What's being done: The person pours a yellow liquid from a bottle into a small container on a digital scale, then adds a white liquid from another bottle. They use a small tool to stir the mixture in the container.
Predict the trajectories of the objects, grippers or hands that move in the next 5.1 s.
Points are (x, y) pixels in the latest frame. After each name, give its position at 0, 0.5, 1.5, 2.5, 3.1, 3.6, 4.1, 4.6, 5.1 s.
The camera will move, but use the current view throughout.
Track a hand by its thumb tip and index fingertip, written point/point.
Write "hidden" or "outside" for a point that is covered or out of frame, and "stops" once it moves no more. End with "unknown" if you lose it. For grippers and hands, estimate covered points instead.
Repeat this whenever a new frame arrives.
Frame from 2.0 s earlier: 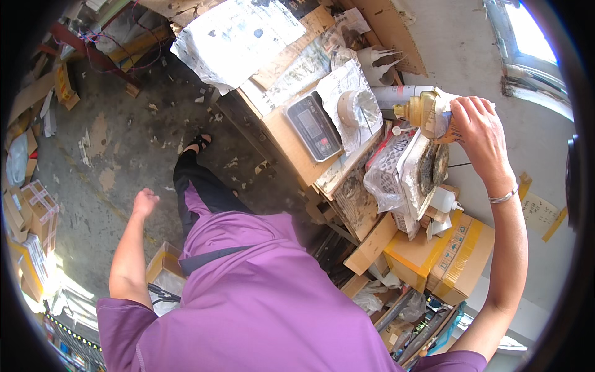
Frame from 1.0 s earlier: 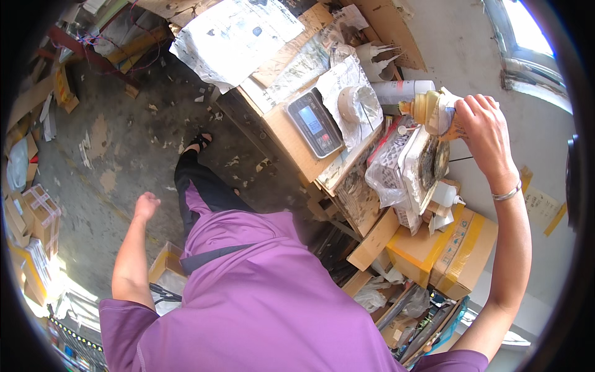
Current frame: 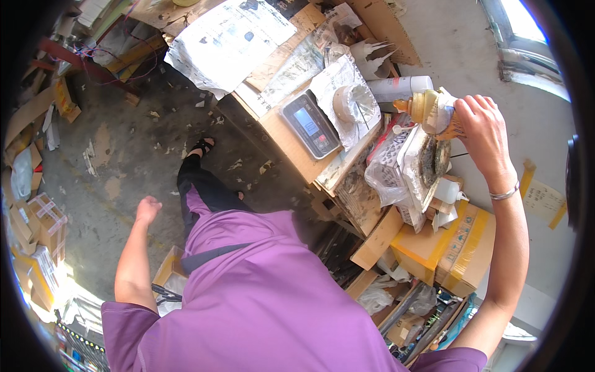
paper-wrapped squeeze bottle of yellow liquid: (441, 113) (438, 114) (437, 114) (432, 115) (434, 134) (428, 146) (421, 147) (414, 142) (410, 144)
left hand: (160, 205)/(156, 200) (159, 204)/(155, 200) (156, 207)/(152, 202) (154, 204)/(150, 199) (152, 207)/(147, 201) (152, 207)/(147, 201) (152, 210)/(147, 205) stops
right hand: (463, 122)/(463, 112) (460, 126)/(461, 113) (456, 131)/(458, 114) (445, 140)/(452, 113) (444, 155)/(446, 130) (435, 162)/(432, 133) (430, 159)/(426, 133) (421, 157)/(419, 130) (415, 155)/(414, 132)

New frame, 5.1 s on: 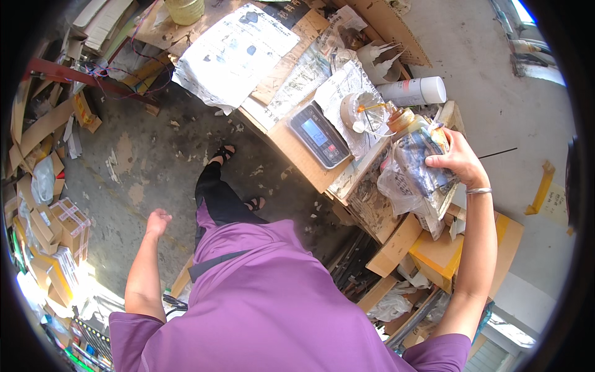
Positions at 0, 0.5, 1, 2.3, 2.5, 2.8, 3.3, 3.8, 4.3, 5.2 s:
paper-wrapped squeeze bottle of yellow liquid: (421, 151) (425, 160) (422, 167) (445, 123) (465, 75) (445, 13) outside (416, 5) outside outside
left hand: (170, 218)/(165, 213) (167, 216)/(162, 211) (169, 216)/(164, 210) (114, 144)/(109, 133) outside unknown
right hand: (426, 163)/(425, 138) (435, 173)/(429, 146) (437, 180)/(425, 152) (443, 142)/(452, 112) (471, 99)/(470, 72) (458, 33)/(454, 19) outside (430, 17)/(425, 6) outside outside

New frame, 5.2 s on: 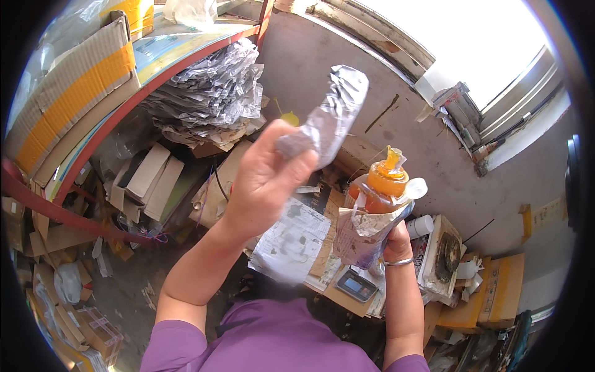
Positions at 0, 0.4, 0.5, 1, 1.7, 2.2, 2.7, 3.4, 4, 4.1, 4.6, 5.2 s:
paper-wrapped squeeze bottle of yellow liquid: (374, 212) (353, 222) (346, 223) (340, 217) (341, 215) (342, 217) (359, 219) (382, 234) (366, 224) (365, 228) (381, 235) (367, 222)
crumpled sheet of printed paper: (330, 116) (338, 159) (332, 163) (314, 173) (305, 166) (307, 168) (335, 170) (384, 195) (367, 168) (353, 157) (317, 132) (345, 194)
left hand: (310, 161)/(309, 147) (345, 194)/(349, 167) (340, 197)/(340, 172) (317, 185)/(322, 175) (305, 196)/(301, 178) (302, 189)/(310, 174) (249, 141)/(244, 140) (337, 179)/(341, 170) (344, 187)/(351, 178) (322, 163)/(328, 158) (286, 123)/(281, 102) (339, 184)/(321, 181)
right hand: (388, 231)/(375, 191) (365, 245)/(360, 194) (356, 246)/(352, 198) (343, 247)/(346, 201) (340, 246)/(351, 203) (339, 250)/(348, 201) (359, 244)/(366, 207) (390, 239)/(385, 211) (375, 238)/(374, 201) (376, 245)/(375, 204) (389, 249)/(382, 212) (363, 235)/(378, 213)

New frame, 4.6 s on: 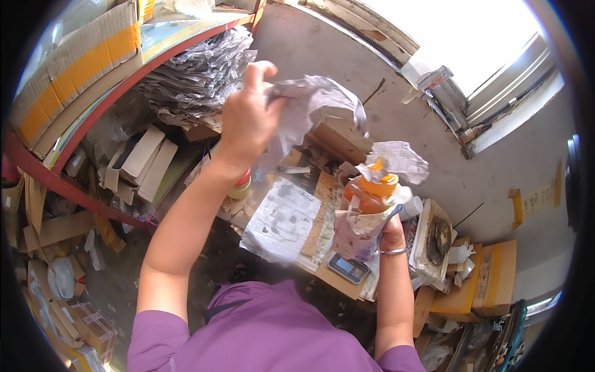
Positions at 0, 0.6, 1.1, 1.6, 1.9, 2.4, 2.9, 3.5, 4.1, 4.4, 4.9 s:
paper-wrapped squeeze bottle of yellow liquid: (370, 209) (360, 193) (358, 186) (370, 199) (368, 213) (379, 227) (374, 224) (394, 222) (381, 166) (388, 50) (370, 25)
crumpled sheet of printed paper: (307, 104) (334, 164) (334, 166) (270, 88) (356, 138) (383, 190) (371, 193) (305, 119) (204, 114) (190, 140) (174, 158)
left hand: (278, 96)/(274, 76) (328, 152)/(310, 152) (323, 158)/(323, 152) (255, 83)/(259, 82) (330, 129)/(332, 121) (369, 192)/(388, 175) (366, 190)/(377, 171) (292, 111)/(295, 100) (187, 114)/(186, 100) (170, 144)/(167, 131) (159, 159)/(153, 150)
right hand: (379, 222)/(370, 187) (353, 206)/(366, 185) (348, 205)/(369, 182) (364, 224)/(379, 192) (366, 241)/(373, 196) (381, 245)/(383, 199) (376, 239)/(369, 197) (412, 212)/(399, 194) (392, 176)/(386, 163) (394, 57)/(398, 54) (360, 33)/(391, 36)

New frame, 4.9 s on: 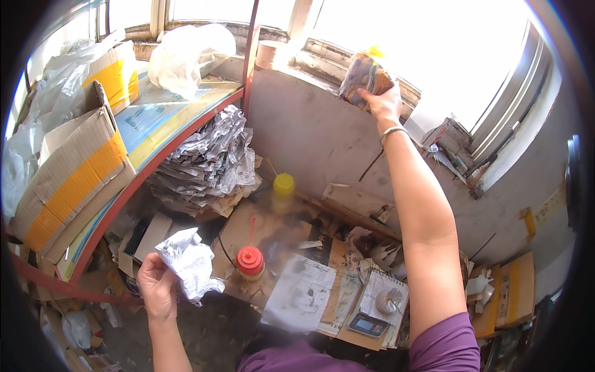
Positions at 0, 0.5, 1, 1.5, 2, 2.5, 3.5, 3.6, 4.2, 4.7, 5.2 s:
crumpled sheet of printed paper: (190, 263) (183, 253) (185, 223) (184, 208) (187, 215) (169, 215) (162, 325) (178, 334) (254, 361) (231, 358) (223, 351)
translucent white squeeze bottle with paper wrap: (443, 133) (443, 133) (443, 133) (443, 133) (443, 133) (443, 133) hidden hidden (458, 309) (437, 311) (434, 310)
left hand: (174, 265)/(168, 256) (172, 256)/(166, 240) (177, 218)/(164, 188) (178, 191)/(195, 152) (179, 197)/(193, 156) (160, 199)/(165, 157) (149, 313)/(122, 268) (166, 325)/(137, 281) (242, 356)/(230, 320) (221, 352)/(206, 317) (217, 344)/(203, 313)
right hand: (359, 92)/(390, 87) (347, 129)/(367, 112) (228, 139)/(224, 133) (217, 138)/(213, 125) (224, 139)/(219, 138) (259, 159)/(267, 131) unknown

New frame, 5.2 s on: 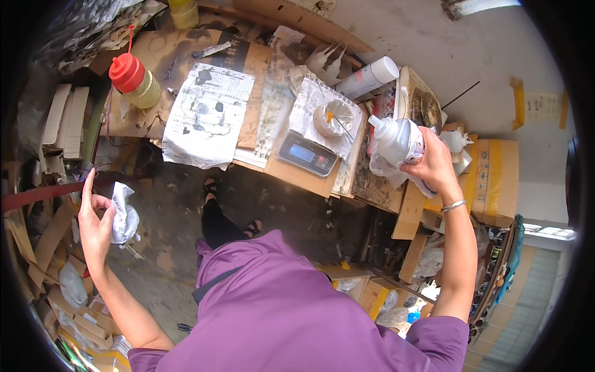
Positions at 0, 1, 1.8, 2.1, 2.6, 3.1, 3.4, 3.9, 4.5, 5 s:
translucent white squeeze bottle with paper wrap: (399, 142) (395, 136) (395, 133) (394, 132) (393, 131) (390, 129) (388, 134) stops
left hand: (112, 206)/(92, 169) (115, 207)/(98, 172) (113, 209)/(98, 171) (112, 210)/(98, 172) (113, 214)/(98, 176) (111, 215)/(96, 179) (107, 217)/(93, 179) (109, 215)/(93, 180) (110, 217)/(95, 182) (112, 222)/(98, 186)
right hand: (407, 165)/(416, 133) (407, 159)/(411, 126) (408, 155)/(410, 124) (407, 153)/(410, 123) (407, 152)/(410, 122) (400, 152)/(405, 121) (393, 158)/(400, 126) (388, 161)/(397, 127) (389, 164)/(397, 130) (392, 160)/(401, 128)

